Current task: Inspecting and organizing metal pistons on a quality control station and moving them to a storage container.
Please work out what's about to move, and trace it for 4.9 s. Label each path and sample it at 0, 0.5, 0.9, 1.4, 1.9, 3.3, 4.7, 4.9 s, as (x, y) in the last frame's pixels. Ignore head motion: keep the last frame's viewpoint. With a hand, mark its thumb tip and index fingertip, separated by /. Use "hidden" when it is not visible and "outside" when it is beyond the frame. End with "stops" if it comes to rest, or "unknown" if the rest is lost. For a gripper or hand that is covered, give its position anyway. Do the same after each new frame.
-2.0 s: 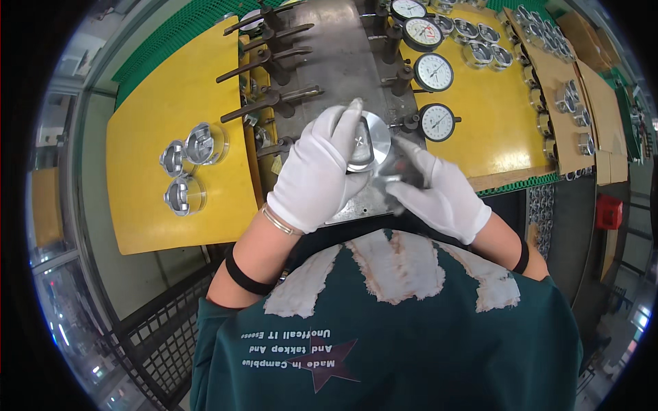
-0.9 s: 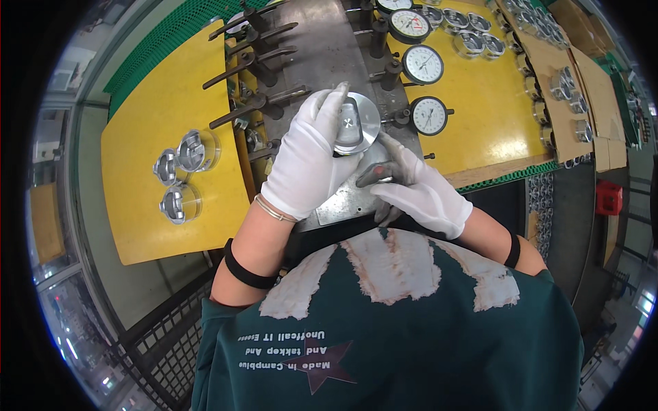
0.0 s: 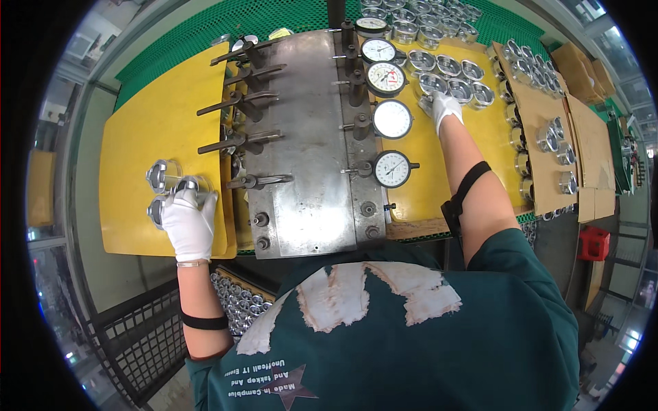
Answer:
shiny metal piston: (189, 191) (283, 226) (305, 203) (317, 171) (317, 170) (315, 172) (314, 189) (326, 242)
left hand: (209, 196)/(196, 193) (254, 236)/(249, 226) (309, 227)/(300, 169) (323, 195)/(314, 134) (321, 192)/(312, 133) (322, 193)/(316, 138) (316, 212)/(311, 148) (299, 234)/(308, 160)
right hand: (433, 89)/(431, 90) (321, 249)/(310, 162) (322, 222)/(311, 159) (333, 234)/(346, 179) (332, 232)/(347, 175) (335, 234)/(345, 180) (339, 233)/(345, 179) (335, 267)/(313, 188)

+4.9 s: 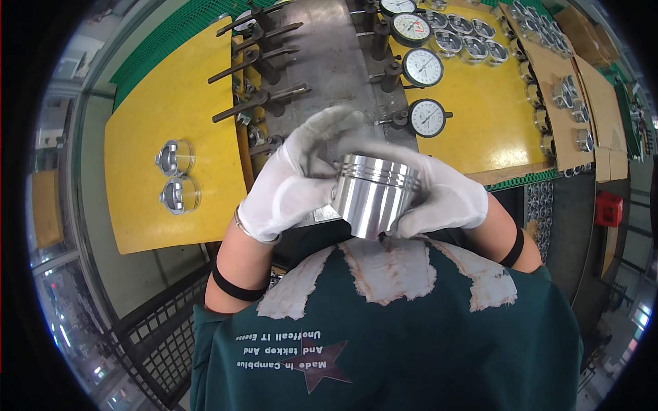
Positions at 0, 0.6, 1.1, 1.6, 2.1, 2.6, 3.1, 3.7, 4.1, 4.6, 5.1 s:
shiny metal piston: (375, 193) (348, 144) (350, 123) (349, 122) (431, 121) (473, 5) (460, 0) (460, 0) (460, 0) hidden hidden
shiny metal piston: (179, 195) (179, 195) (179, 195) (179, 195) (179, 195) (179, 201) (190, 222) (338, 184) (347, 152) (352, 121) (351, 121)
left hand: (344, 188)/(342, 112) (347, 171)/(336, 109) (352, 149)/(341, 85) (350, 149)/(337, 84) (345, 177)/(340, 117) (193, 222)/(163, 205) (196, 219)/(183, 216) (308, 197)/(304, 173) (348, 177)/(335, 114) (353, 146)/(345, 85) (351, 146)/(342, 85)
right hand: (388, 220)/(352, 138) (368, 179)/(368, 119) (371, 189)/(375, 133) (369, 188)/(374, 133) (444, 115)/(427, 98) (468, 8)/(473, 14) (481, 1)/(484, 2) (350, 212)/(326, 121) (377, 189)/(371, 124) (372, 189)/(377, 134) (370, 190)/(375, 135)

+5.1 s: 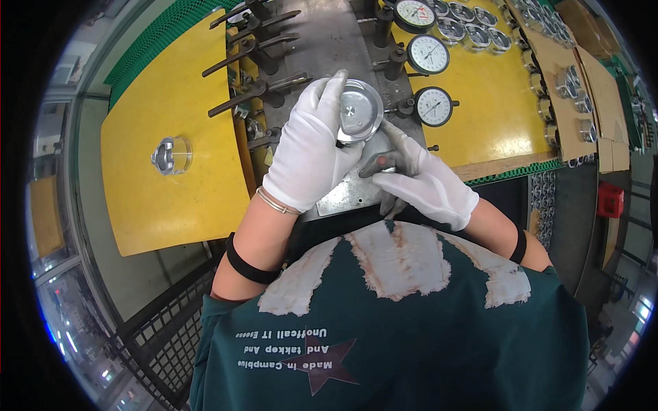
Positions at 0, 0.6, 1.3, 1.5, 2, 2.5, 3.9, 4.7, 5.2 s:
shiny metal piston: (355, 110) (355, 110) (354, 116) (358, 120) (356, 115) (290, 149) (115, 199) (85, 224) hidden
shiny metal piston: (172, 156) (172, 156) (172, 156) (172, 156) (172, 156) (172, 156) (172, 156) (173, 149) (205, 202)
left hand: (354, 137)/(344, 73) (353, 136)/(342, 72) (357, 139)/(348, 79) (356, 143)/(352, 81) (355, 140)/(346, 76) (317, 172)/(283, 106) (118, 202)/(116, 196) (191, 171)/(177, 151) (176, 192)/(194, 194)
right hand: (376, 183)/(379, 125) (377, 178)/(381, 120) (383, 172)/(383, 125) (381, 184)/(380, 128) (380, 184)/(379, 125) (412, 185)/(391, 133) (263, 211)/(283, 156) (290, 209)/(294, 153) (438, 172)/(411, 129)

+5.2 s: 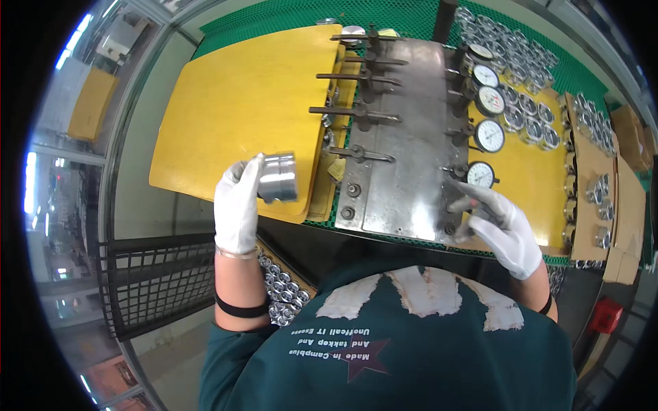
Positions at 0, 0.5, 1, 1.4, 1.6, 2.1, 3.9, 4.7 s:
shiny metal piston: (273, 177) (414, 188) (421, 161) (421, 160) (420, 160) (420, 159) (421, 158) (405, 203)
left hand: (258, 155)/(269, 165) (389, 200)/(394, 158) (416, 181)/(427, 130) (417, 180)/(427, 129) (416, 180)/(426, 128) (414, 179)/(427, 127) (415, 177)/(428, 130) (392, 218)/(402, 158)
right hand: (469, 224)/(460, 187) (416, 211)/(429, 156) (421, 222)/(435, 179) (420, 221)/(437, 174) (418, 222)/(435, 175) (417, 221)/(435, 174) (421, 217)/(436, 174) (393, 228)/(427, 171)

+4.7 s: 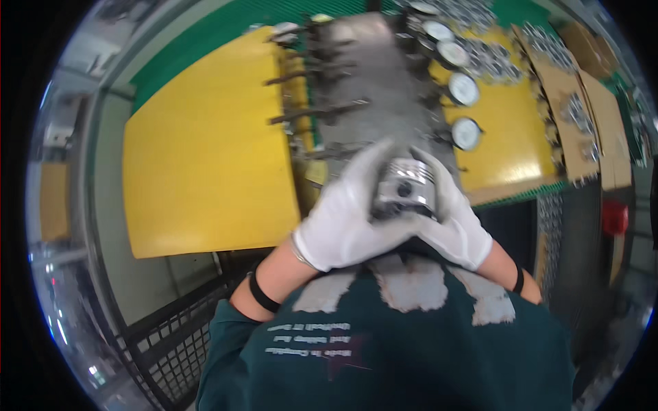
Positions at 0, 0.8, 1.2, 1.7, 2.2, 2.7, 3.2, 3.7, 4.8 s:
shiny metal piston: (405, 189) (127, 282) (136, 251) (140, 239) hidden hidden hidden hidden hidden
yellow plastic sheet: (206, 152) (206, 152) (206, 152) (206, 152) (206, 152) (193, 150) (195, 167) (175, 179) (200, 193)
left hand: (398, 209)/(389, 145) (129, 279)/(126, 276) (137, 254)/(136, 255) (135, 240)/(146, 241) (161, 263)/(161, 257) (210, 230)/(209, 218) (196, 257)/(206, 248) (220, 197)/(238, 193) (179, 277)/(187, 263)
right hand: (402, 218)/(416, 149) (314, 243)/(291, 210) (276, 245)/(264, 206) (251, 264)/(243, 228) (315, 273)/(316, 236) (406, 275)/(407, 240) (403, 278)/(403, 244) (340, 277)/(330, 236) (263, 168)/(263, 168)

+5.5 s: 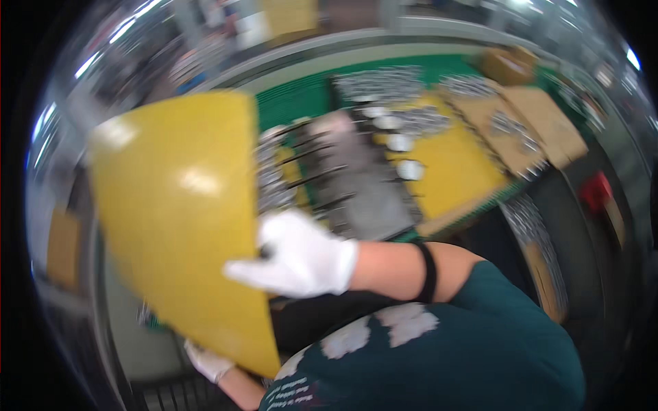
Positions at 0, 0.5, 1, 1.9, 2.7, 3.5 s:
yellow plastic sheet: (185, 221) (396, 98) (573, 161) (578, 168) (552, 122) (541, 126)
left hand: (188, 336)/(194, 319) (174, 233)/(177, 206) (513, 131)/(509, 132) (525, 173)/(521, 167) (503, 168)/(494, 172) (294, 286)/(277, 281)
right hand: (238, 269)/(230, 251) (556, 167)/(545, 151) (558, 279)/(553, 280) (582, 271)/(575, 272) (560, 169)/(555, 179) (470, 234)/(476, 239)

